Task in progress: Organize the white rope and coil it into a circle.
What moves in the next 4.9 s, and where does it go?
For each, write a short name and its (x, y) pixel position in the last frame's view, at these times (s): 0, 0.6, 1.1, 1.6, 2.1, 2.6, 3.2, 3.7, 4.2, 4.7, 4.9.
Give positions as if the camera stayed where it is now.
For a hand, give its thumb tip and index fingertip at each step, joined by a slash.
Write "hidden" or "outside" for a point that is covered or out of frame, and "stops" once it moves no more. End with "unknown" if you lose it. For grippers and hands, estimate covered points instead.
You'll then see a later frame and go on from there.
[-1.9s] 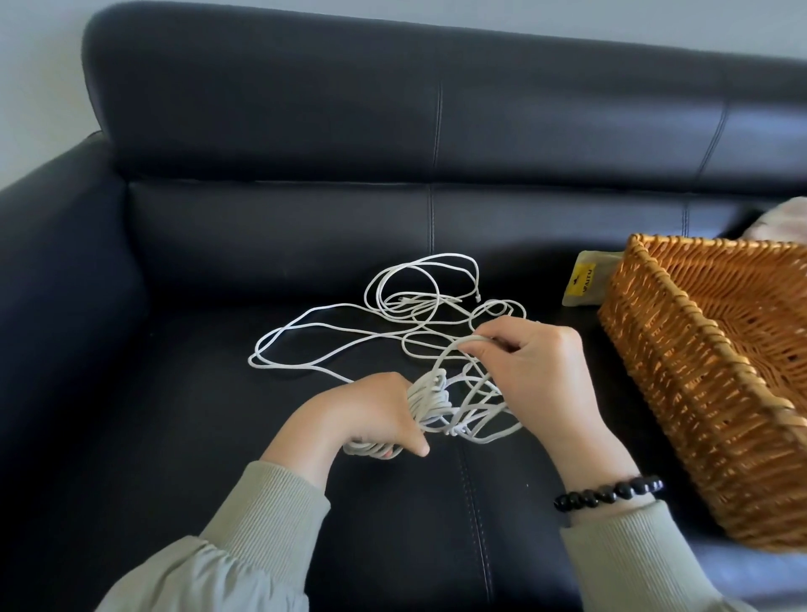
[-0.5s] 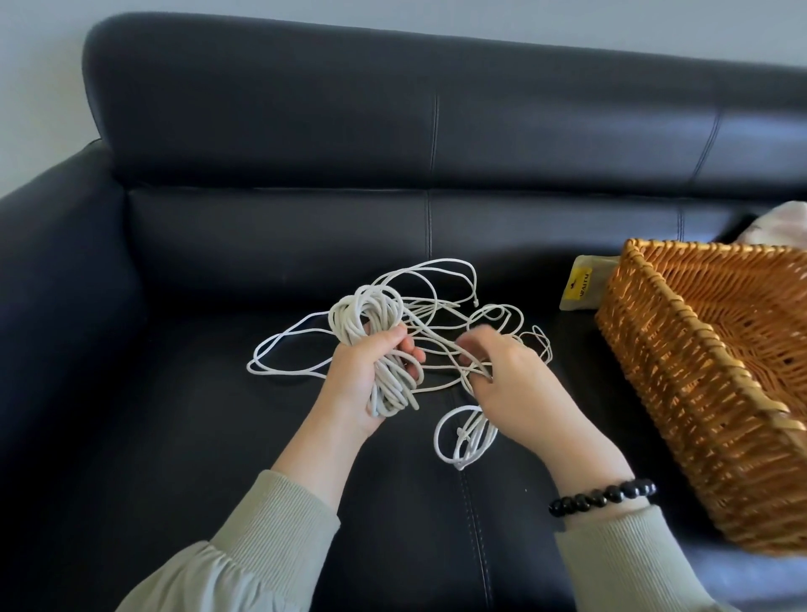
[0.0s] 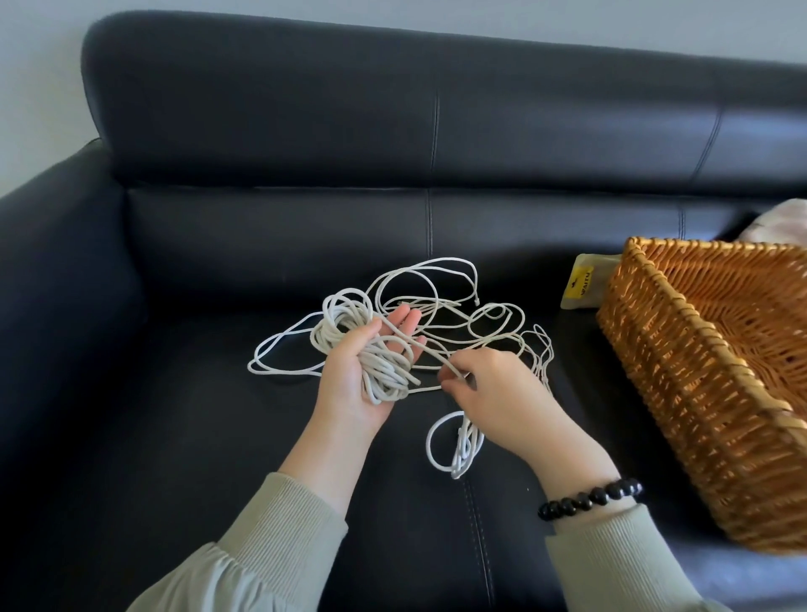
white rope: (373, 353) (375, 353) (331, 347) (317, 345) (375, 332) (405, 369) (420, 408) (407, 400) (386, 374) (368, 350) (362, 348)
left hand: (386, 325)/(408, 315) (383, 320)/(396, 321) (339, 319)/(339, 326) (325, 333)/(325, 334) (381, 327)/(373, 315) (435, 396)/(421, 374) (409, 441)/(420, 417) (404, 428)/(399, 419) (414, 391)/(428, 386) (389, 329)/(392, 325) (375, 320)/(385, 312)
right hand: (443, 370)/(438, 375) (419, 392)/(422, 391) (437, 418)/(432, 391) (492, 376)/(472, 356) (463, 352)/(456, 367) (465, 352)/(464, 361) (437, 369)/(434, 384) (460, 366)/(448, 366) (456, 376)/(459, 353) (453, 379)/(477, 378) (453, 371)/(481, 383)

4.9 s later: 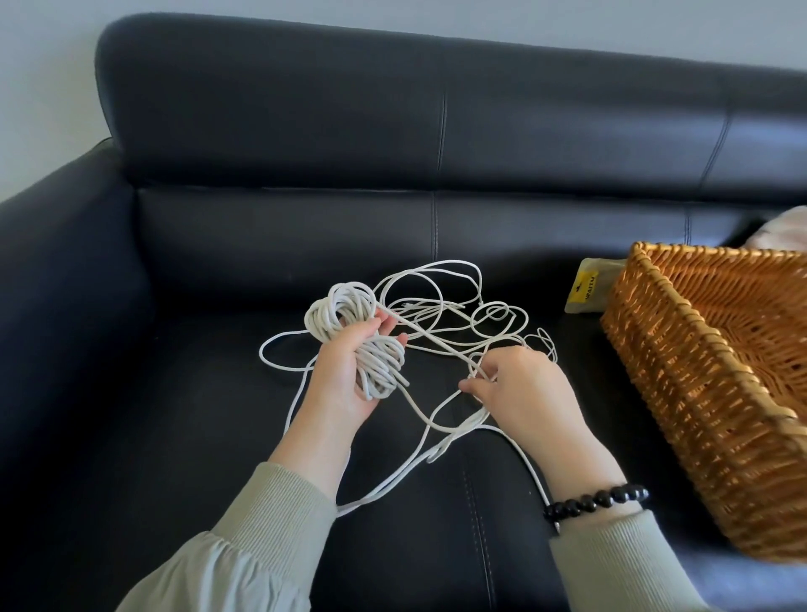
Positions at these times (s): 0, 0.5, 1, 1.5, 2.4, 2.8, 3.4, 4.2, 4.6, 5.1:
white rope: (367, 348) (359, 345) (343, 343) (314, 335) (442, 417) (455, 419) (445, 417) (447, 407) (450, 413) (434, 397)
left hand: (381, 321)/(391, 313) (362, 312)/(376, 299) (341, 304)/(352, 311) (318, 300)/(320, 305) (495, 408)/(469, 434) (466, 458)/(467, 455) (456, 445)/(453, 449) (462, 446)/(456, 440) (443, 442)/(446, 442) (438, 426)/(450, 433)
right hand: (457, 373)/(485, 386) (444, 378)/(434, 386) (441, 420)/(443, 399) (496, 393)/(473, 394) (478, 359)/(483, 363) (471, 347)/(488, 349) (464, 408)/(442, 363) (461, 389)/(457, 380) (474, 385)/(472, 393) (478, 356)/(485, 339)

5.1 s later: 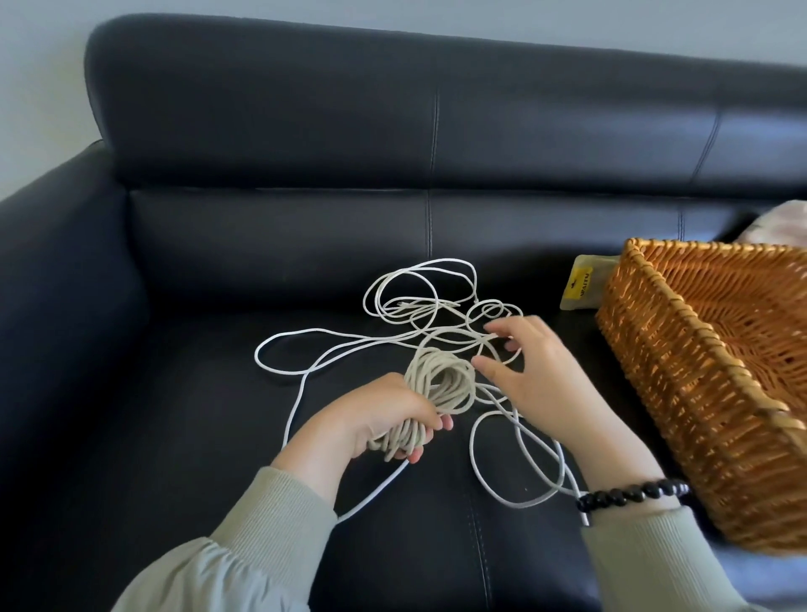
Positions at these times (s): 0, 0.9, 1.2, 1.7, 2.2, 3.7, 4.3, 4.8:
white rope: (429, 395) (386, 351) (385, 353) (331, 331) (298, 324) (424, 394) (416, 398) (362, 337)
left hand: (433, 424)/(445, 431) (411, 337)/(427, 334) (405, 326)/(414, 328) (353, 310)/(357, 322) (316, 320)/(313, 315) (443, 359)/(436, 422) (437, 427)/(420, 431) (388, 319)/(411, 297)
right hand: (472, 353)/(479, 337) (441, 378)/(430, 394) (436, 403)/(435, 409) (492, 408)/(458, 399) (521, 371)/(496, 312) (438, 361)/(489, 381) (457, 357)/(483, 381) (480, 371)/(449, 377)

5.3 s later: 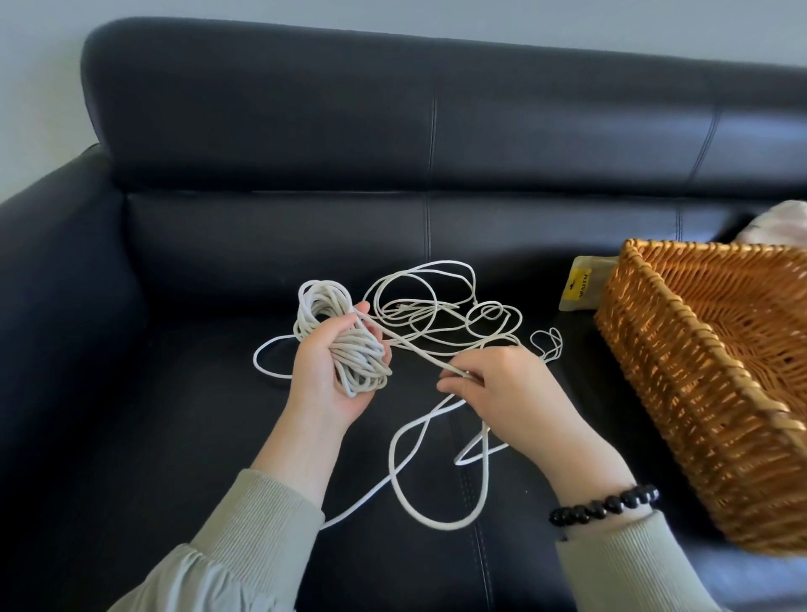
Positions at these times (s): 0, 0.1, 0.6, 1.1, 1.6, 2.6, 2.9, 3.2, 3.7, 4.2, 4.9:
white rope: (348, 341) (349, 344) (337, 325) (384, 343) (415, 386) (419, 414) (414, 400) (412, 393) (406, 376) (372, 350) (404, 352)
left hand: (361, 314)/(374, 302) (358, 312)/(371, 300) (355, 328)/(354, 325) (405, 344)/(391, 336) (464, 392)/(410, 412) (427, 448)/(415, 448) (426, 430)/(410, 440) (424, 424)/(416, 433) (411, 411)/(406, 408) (374, 375)/(376, 371) (396, 373)/(408, 373)
right hand: (435, 374)/(441, 382) (431, 376)/(447, 387) (449, 398)/(420, 403) (453, 384)/(453, 388) (456, 370)/(477, 374) (463, 389)/(448, 368) (475, 368)/(458, 359) (525, 384)/(485, 381) (512, 325)/(492, 335) (560, 332)/(554, 309) (504, 345)/(487, 307)

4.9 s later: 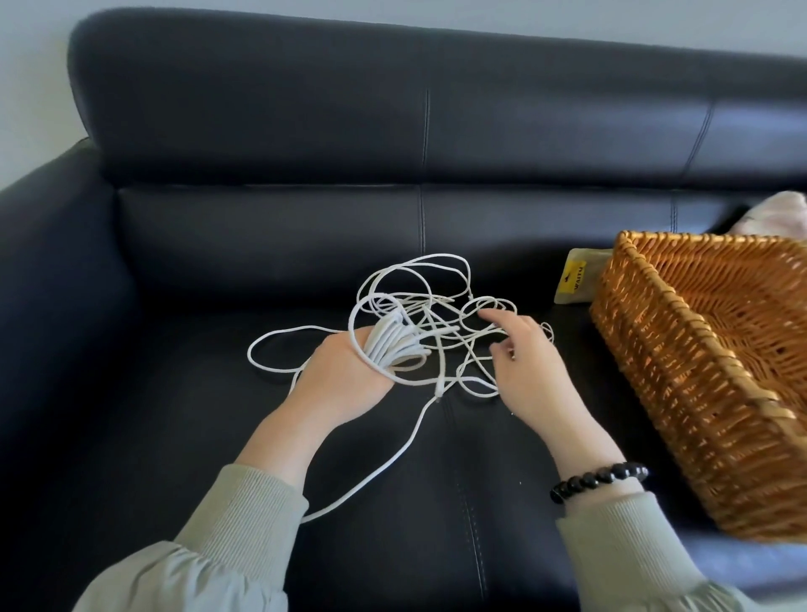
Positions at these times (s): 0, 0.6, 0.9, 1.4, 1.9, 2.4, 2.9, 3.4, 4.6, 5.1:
white rope: (397, 344) (402, 359) (386, 347) (405, 339) (402, 338) (406, 352) (410, 351) (403, 342) (388, 354) (366, 345)
left hand: (389, 366)/(401, 365) (391, 374)/(406, 366) (379, 356)/(375, 348) (389, 375)/(388, 336) (379, 350)/(387, 336) (404, 367)/(406, 374) (397, 354)/(395, 340) (387, 358)/(392, 349) (421, 349)/(434, 338) (392, 321)/(394, 319)
right hand: (497, 338)/(480, 299) (489, 349)/(468, 337) (534, 324)/(530, 327) (503, 311)/(479, 333) (464, 340)/(481, 331) (477, 321)/(478, 300) (522, 294)/(490, 285) (499, 311)/(481, 312) (497, 381)/(485, 380) (479, 409)/(430, 419)

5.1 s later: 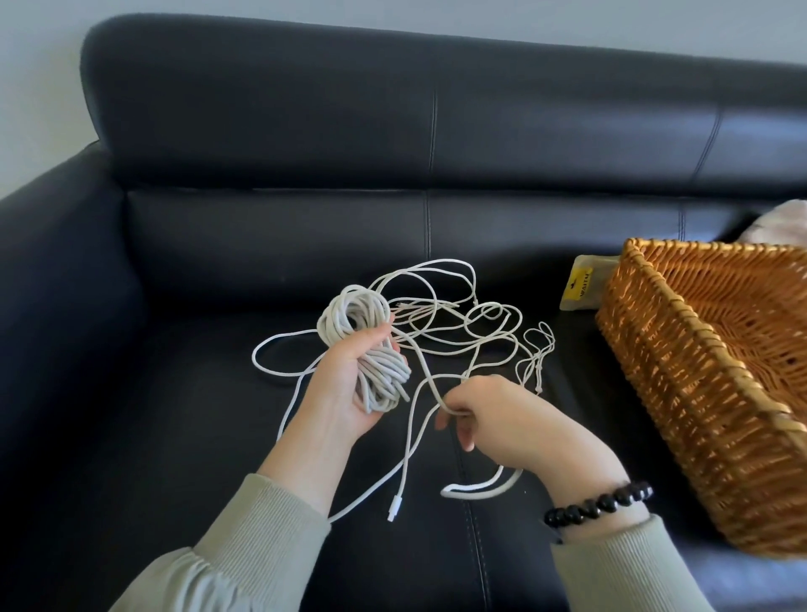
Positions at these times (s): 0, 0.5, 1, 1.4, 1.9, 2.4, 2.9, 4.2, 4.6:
white rope: (371, 351) (336, 345) (387, 336) (397, 379) (429, 408) (426, 402) (396, 368) (359, 348) (359, 360)
left hand: (397, 327)/(400, 325) (351, 322)/(352, 332) (395, 337)/(383, 325) (436, 372)/(406, 395) (471, 441)/(437, 427) (436, 437)/(432, 420) (431, 385)/(433, 369) (379, 334)/(379, 337) (371, 338)/(372, 332)
right hand: (483, 417)/(434, 426) (481, 419)/(452, 427) (445, 402)/(453, 411) (475, 354)/(464, 360) (455, 356)/(455, 366) (472, 338)/(464, 350) (479, 343)/(467, 360) (457, 373)/(444, 381) (433, 381)/(432, 389)

